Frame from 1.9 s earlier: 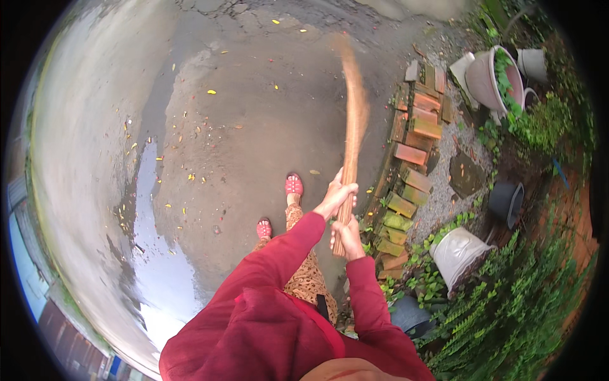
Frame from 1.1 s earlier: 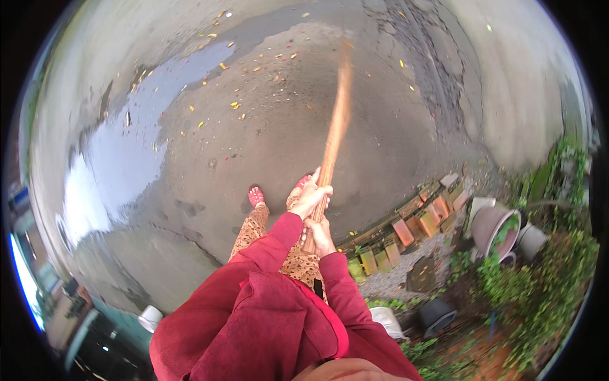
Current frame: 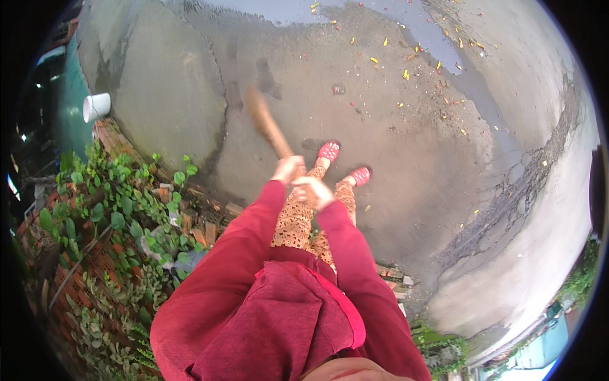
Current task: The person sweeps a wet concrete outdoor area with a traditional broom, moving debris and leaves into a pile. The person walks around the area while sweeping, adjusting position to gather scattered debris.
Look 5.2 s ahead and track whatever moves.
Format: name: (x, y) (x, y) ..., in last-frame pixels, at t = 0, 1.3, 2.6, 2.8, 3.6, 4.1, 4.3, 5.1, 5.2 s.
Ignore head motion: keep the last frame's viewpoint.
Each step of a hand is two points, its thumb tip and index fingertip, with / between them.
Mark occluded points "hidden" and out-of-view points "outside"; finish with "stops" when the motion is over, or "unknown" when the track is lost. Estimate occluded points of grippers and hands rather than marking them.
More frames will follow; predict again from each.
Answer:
straw broom: (277, 141) (369, 138) (251, 8) (202, 25) outside outside outside outside outside
left hand: (303, 163)/(302, 165) (391, 174)/(385, 173) (251, 42)/(246, 40) (218, 41)/(217, 42) outside outside outside outside outside
right hand: (300, 183)/(300, 183) (375, 213)/(376, 207) (254, 59)/(264, 67) (323, 41)/(326, 45) (372, 20)/(373, 21) (392, 21)/(394, 23) (361, 35)/(363, 38) outside outside

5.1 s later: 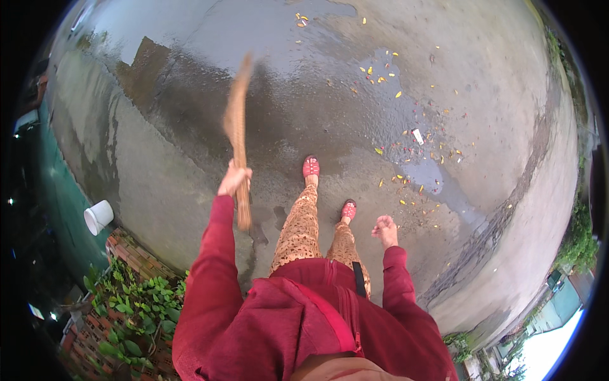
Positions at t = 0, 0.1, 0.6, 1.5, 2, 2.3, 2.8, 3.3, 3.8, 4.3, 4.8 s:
straw broom: (238, 141) (238, 133) (377, 144) (343, 79) (285, 39) (221, 17) (351, 28) (175, 52) (290, 13) outside (382, 64)
left hand: (252, 174)/(247, 161) (258, 160)/(254, 153) (354, 177)/(355, 160) (343, 118)/(330, 97) (274, 84)/(267, 65) (234, 36)/(232, 36) (325, 46)/(330, 40) (191, 61)/(181, 65) (286, 33)/(282, 22) outside (365, 88)/(361, 66)
right hand: (378, 222)/(378, 220) (373, 229)/(373, 227) (380, 235)/(380, 233) (406, 161)/(406, 161) (406, 136)/(406, 135) (395, 127)/(396, 127) (377, 106)/(378, 106) (382, 66)/(383, 68) (365, 80)/(366, 81) (382, 80)/(383, 82) (391, 162)/(390, 163)

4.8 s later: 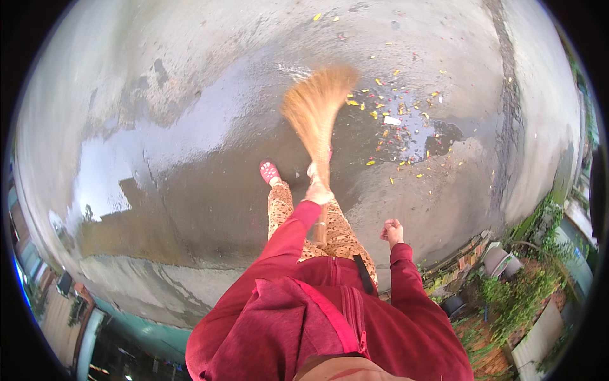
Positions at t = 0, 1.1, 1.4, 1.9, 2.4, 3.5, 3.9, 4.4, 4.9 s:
straw broom: (319, 148) (394, 150) (267, 83) (307, 50) (374, 65) (365, 20) (435, 30) outside outside
left hand: (326, 193)/(307, 169) (368, 174)/(370, 161) (246, 124)/(241, 119) (316, 88)/(293, 70) (346, 97)/(350, 82) (335, 54)/(334, 38) (392, 16)/(392, 17) outside outside
right hand: (385, 222)/(385, 221) (375, 237)/(373, 238) (403, 196)/(402, 195) (366, 213)/(366, 213) (406, 153)/(405, 152) (395, 258)/(394, 260) (419, 159)/(415, 161) (437, 66)/(433, 67) (464, 39)/(465, 42)

